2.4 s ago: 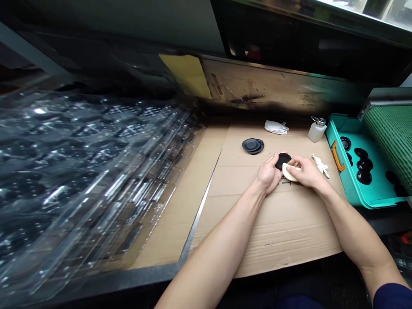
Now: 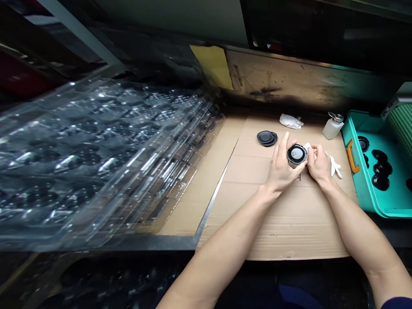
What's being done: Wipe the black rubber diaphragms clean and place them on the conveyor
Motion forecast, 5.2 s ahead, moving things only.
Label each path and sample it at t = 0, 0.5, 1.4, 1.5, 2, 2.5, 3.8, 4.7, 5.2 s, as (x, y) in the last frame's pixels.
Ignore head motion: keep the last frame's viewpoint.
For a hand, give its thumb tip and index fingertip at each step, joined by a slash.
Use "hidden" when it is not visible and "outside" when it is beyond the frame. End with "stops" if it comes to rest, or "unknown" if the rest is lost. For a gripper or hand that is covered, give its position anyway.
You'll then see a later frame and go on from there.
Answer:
black rubber diaphragm: (296, 154) (281, 152) (294, 164) (296, 167) (295, 165) (273, 145) (271, 138) (259, 133) (259, 133)
black rubber diaphragm: hidden hidden hidden hidden hidden hidden hidden outside (293, 148)
cream half-round sponge: (307, 150) (306, 152) hidden hidden hidden (303, 165) (296, 162) (303, 156) (306, 152)
twisted white cloth: (335, 167) (335, 167) (298, 155) (297, 155) (304, 159) hidden (334, 165) stops
left hand: (300, 154)/(288, 134) (273, 138)/(292, 143) (289, 141)/(300, 162) (292, 143)/(300, 166) (290, 141)/(303, 162) (267, 128)/(275, 139) (277, 146)/(269, 132) outside (293, 133)/(299, 136)
right hand: (310, 148)/(310, 148) (310, 148)/(311, 148) (300, 156)/(296, 156) (299, 158)/(294, 157) (305, 157)/(302, 158) (315, 154)/(315, 146) (296, 163)/(296, 160) unknown

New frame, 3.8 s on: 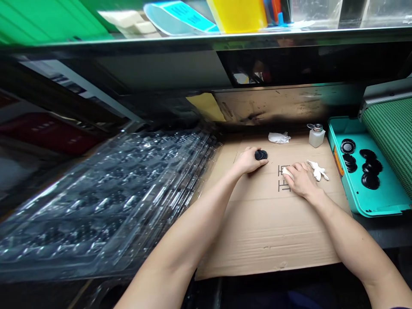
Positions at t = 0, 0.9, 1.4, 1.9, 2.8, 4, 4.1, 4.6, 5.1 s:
black rubber diaphragm: (261, 154) (250, 152) stops
black rubber diaphragm: hidden outside (277, 162) (274, 169) (280, 165) (278, 168) (278, 167) (279, 166) (282, 172)
cream half-round sponge: (286, 173) (292, 166) (294, 162) (279, 164) (277, 171) (295, 155) (289, 164) (281, 177) (286, 171)
left hand: (268, 160)/(261, 149) outside (275, 148)/(282, 150) (272, 161)/(284, 157) (273, 160)/(280, 156) (271, 160)/(279, 156) (272, 160)/(280, 155) (276, 161)/(283, 159) (277, 162)/(285, 161)

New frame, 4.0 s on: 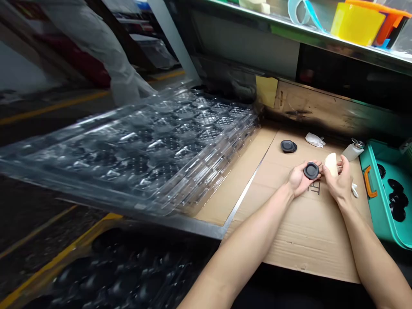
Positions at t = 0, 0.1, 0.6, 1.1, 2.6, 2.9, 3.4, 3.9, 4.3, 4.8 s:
black rubber diaphragm: (312, 171) (312, 170) (314, 169) (314, 175) (306, 167) (307, 165) (307, 165) (314, 176) (318, 180) (316, 180)
cream half-round sponge: (331, 164) (323, 170) (314, 179) (320, 176) (328, 171) (325, 173) (327, 182) stops
twisted white cloth: (355, 190) (355, 190) (355, 190) (355, 190) (355, 190) (355, 190) (340, 181) (323, 172) (321, 172) (319, 172)
left hand: (308, 161)/(317, 159) (308, 161)/(317, 159) (312, 163)/(320, 164) (312, 164)/(321, 166) (299, 160)/(311, 158) (301, 157)/(314, 158) (299, 155)/(316, 161) (312, 158)/(322, 174) (317, 164)/(319, 187) (316, 162)/(319, 185)
right hand: (323, 168)/(335, 156) (318, 174)/(327, 161) (314, 176)/(314, 173) (319, 176)/(316, 171) (327, 170)/(330, 167) (324, 172)/(325, 169) (338, 174)/(339, 173) (324, 174)/(319, 170) (321, 176)/(319, 179) (320, 177)/(317, 179)

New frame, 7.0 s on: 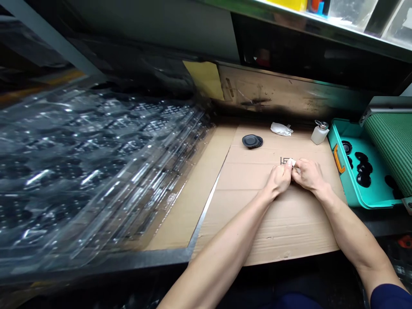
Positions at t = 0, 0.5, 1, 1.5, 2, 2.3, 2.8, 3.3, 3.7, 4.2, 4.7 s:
black rubber diaphragm: (292, 172) (281, 161) (281, 160) (282, 157) (285, 161) (288, 163) (287, 164) (289, 166) (291, 171) (294, 174) (295, 174)
twisted white cloth: (291, 162) (314, 157) (312, 157) (311, 159) (304, 157) (293, 161) (297, 158) (302, 154) (292, 161) stops
left hand: (292, 160)/(292, 178) (276, 155)/(289, 156) (275, 155)/(290, 156) (274, 149)/(287, 150) (280, 154)/(288, 149) (286, 155)/(291, 149) (287, 156)/(291, 154) (283, 153)/(295, 161) (288, 154)/(297, 171) (294, 159)/(297, 175) (295, 160)/(297, 176)
right hand: (295, 168)/(295, 172) (311, 156)/(310, 159) (309, 157)/(309, 161) (308, 157)/(309, 162) (301, 154)/(299, 153) (292, 164)/(289, 165) (292, 165)/(290, 168) (301, 154)/(299, 154) (295, 165)/(293, 167) (296, 165)/(296, 169) (298, 166)/(297, 170)

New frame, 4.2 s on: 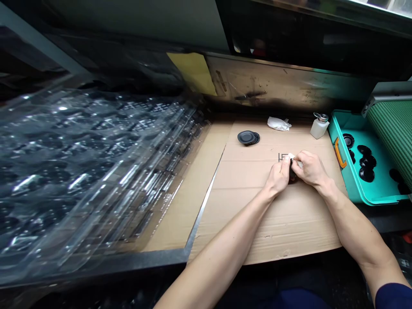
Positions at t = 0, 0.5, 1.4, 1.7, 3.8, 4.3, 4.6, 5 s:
black rubber diaphragm: (292, 171) (292, 171) (274, 157) (281, 154) (234, 190) stops
black rubber diaphragm: hidden hidden hidden hidden outside outside outside (290, 141)
twisted white cloth: (291, 156) (291, 157) (318, 153) hidden hidden (322, 167) stops
left hand: (291, 155)/(296, 171) (293, 156)/(295, 172) (262, 145)/(284, 152) (280, 147)/(281, 142) unknown
right hand: (294, 161)/(294, 165) (296, 162)/(295, 166) (316, 152)/(315, 152) (315, 153)/(314, 154) (316, 153)/(316, 151) unknown

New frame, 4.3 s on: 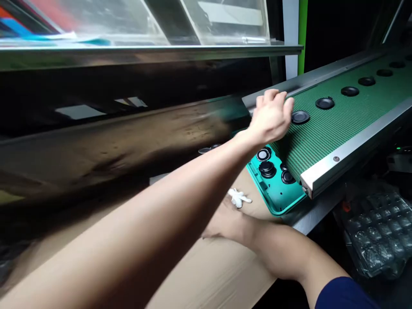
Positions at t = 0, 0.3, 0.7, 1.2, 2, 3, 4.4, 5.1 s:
black rubber diaphragm: (300, 117) (296, 115) (152, 204) (156, 225) (162, 217) (164, 218) (172, 218) (170, 220)
cream half-round sponge: hidden hidden hidden (177, 214) (183, 197) (182, 209) (187, 218) (193, 222)
left hand: (295, 107)/(290, 107) (300, 117)/(294, 110) (160, 200)/(155, 196) (154, 211)/(167, 208) (162, 209)/(169, 201) (155, 211)/(166, 203) (165, 207)/(181, 202) (159, 208)/(177, 204)

